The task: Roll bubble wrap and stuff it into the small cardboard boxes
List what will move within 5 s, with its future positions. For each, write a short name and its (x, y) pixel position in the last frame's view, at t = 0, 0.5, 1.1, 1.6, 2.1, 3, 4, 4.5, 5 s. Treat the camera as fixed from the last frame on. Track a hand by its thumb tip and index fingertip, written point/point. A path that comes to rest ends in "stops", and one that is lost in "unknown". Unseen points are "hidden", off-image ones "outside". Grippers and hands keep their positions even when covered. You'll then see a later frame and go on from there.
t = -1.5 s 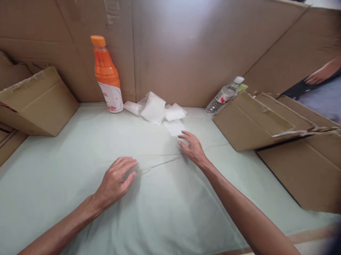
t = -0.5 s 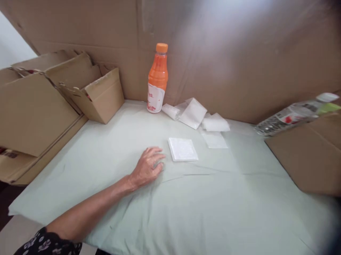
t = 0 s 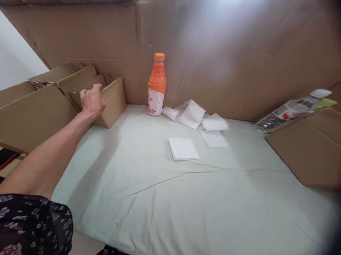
small cardboard box with red snack packets: (105, 103) (119, 150) (121, 153) (162, 138) (160, 138) (175, 125) stops
short bubble wrap strip: (183, 149) (183, 149) (183, 149) (183, 149) (232, 156) (195, 203) (179, 242) (173, 229) (177, 239)

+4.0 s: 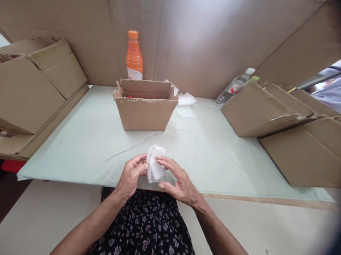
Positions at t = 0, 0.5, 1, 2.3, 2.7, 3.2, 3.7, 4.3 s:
short bubble wrap strip: (156, 164) (152, 161) (156, 168) (155, 157) (155, 157) (157, 149) (157, 150) (153, 158)
left hand: (151, 162)/(153, 157) (152, 158)/(154, 153) (146, 169)/(146, 157) (122, 177)/(145, 172) (131, 183)/(149, 169) (146, 153)/(149, 145) (147, 153)/(151, 146) (147, 156)/(146, 143)
right hand: (158, 186)/(155, 162) (154, 175)/(149, 159) (168, 139)/(164, 136) (176, 167)/(166, 159) (158, 181)/(154, 180) (163, 168)/(162, 159) (167, 160)/(164, 152) (161, 160)/(158, 154)

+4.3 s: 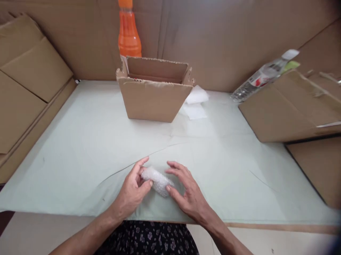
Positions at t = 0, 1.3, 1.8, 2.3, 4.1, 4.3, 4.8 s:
small cardboard box with red snack packets: (155, 91) (139, 142) (139, 132) (136, 118) (297, 159) stops
small cardboard box with white carton: (19, 110) (19, 110) (19, 110) (19, 110) (19, 110) (19, 110) (19, 120)
short bubble wrap strip: (157, 181) (140, 143) (137, 147) hidden hidden hidden hidden
left hand: (149, 177)/(147, 156) (109, 175)/(118, 167) (100, 158)/(78, 138) (122, 147)/(113, 134) (171, 191)/(182, 181) (37, 117)/(27, 99) outside
right hand: (167, 182)/(163, 173) (147, 141)/(156, 144) (203, 125)/(197, 118) (177, 144)/(180, 130) (214, 185)/(214, 174) (162, 175)/(158, 165) (156, 171)/(153, 162)

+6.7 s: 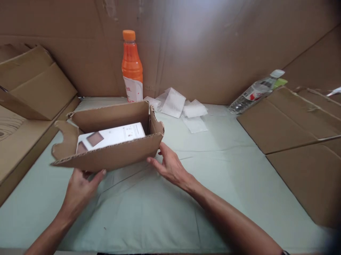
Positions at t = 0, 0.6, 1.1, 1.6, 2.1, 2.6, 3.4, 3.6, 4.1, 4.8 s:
small cardboard box with white carton: (111, 138) (128, 100) (127, 100) stops
long bubble wrap strip: (152, 103) (160, 116) (169, 131) (169, 155) (163, 175) (163, 175) (161, 180) (164, 172) (166, 166) (167, 171)
left hand: (106, 162)/(96, 153) (116, 127)/(104, 116) (115, 127)/(105, 116) (147, 157)/(153, 151) (158, 165)/(163, 161) (158, 165)/(162, 163) (127, 213)/(148, 197) (140, 204)/(149, 182) (153, 181)/(153, 161) (155, 199)/(161, 182)
right hand: (149, 159)/(149, 141) (160, 109)/(157, 101) (185, 138)/(178, 135) (174, 183)/(168, 170) (165, 134)/(161, 124) (172, 149)/(166, 143) (171, 210)/(159, 209) (169, 192)/(171, 204) (169, 206)/(165, 197) (172, 201)/(167, 195)

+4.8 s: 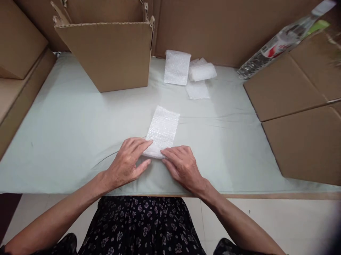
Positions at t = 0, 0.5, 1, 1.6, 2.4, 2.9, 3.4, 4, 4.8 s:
small cardboard box with white carton: (109, 48) (109, 48) (109, 48) (109, 48) (126, 124) (127, 117) (131, 114) (129, 115) (231, 129)
long bubble wrap strip: (161, 133) (159, 136) (155, 140) (165, 146) hidden hidden (168, 129) (168, 132) (263, 144)
left hand: (148, 156)/(154, 142) (148, 148)/(153, 135) (143, 147)/(137, 129) (128, 94)/(124, 61) (90, 146)/(100, 127) (100, 133)/(118, 114) (101, 135)/(116, 116) (93, 138)/(66, 104) (176, 134)/(176, 125)
right hand: (164, 159)/(160, 154) (163, 157)/(157, 150) (161, 151)/(157, 144) (165, 147)/(165, 145) unknown

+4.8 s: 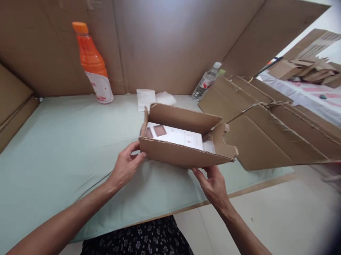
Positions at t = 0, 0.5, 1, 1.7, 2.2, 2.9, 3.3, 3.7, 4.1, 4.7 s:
small cardboard box with white carton: (185, 140) (211, 126) (206, 104) (206, 99) (212, 104) (190, 108) stops
small cardboard box with white and maroon snack bags: (12, 92) (12, 92) (12, 92) (12, 92) (12, 92) (12, 92) outside outside (24, 155) (112, 113)
folded square bubble wrap sheet: (145, 98) (145, 98) (145, 98) (145, 98) (145, 98) (145, 98) (145, 98) (145, 98) (145, 98) (154, 110)
left hand: (146, 151)/(147, 144) (177, 128)/(170, 121) (180, 138)/(182, 130) (178, 137)/(181, 132) (177, 137)/(181, 134) (121, 156)/(125, 151) outside outside (15, 199)/outside (105, 144)/(95, 139)
right hand: (193, 167)/(197, 162) (205, 149)/(219, 137) (200, 123)/(226, 115) (198, 117)/(222, 112) (203, 122)/(229, 116) (151, 158)/(146, 147) (115, 169)/(109, 163) (122, 162)/(114, 153) (115, 173)/(112, 148) (150, 121)/(147, 116)

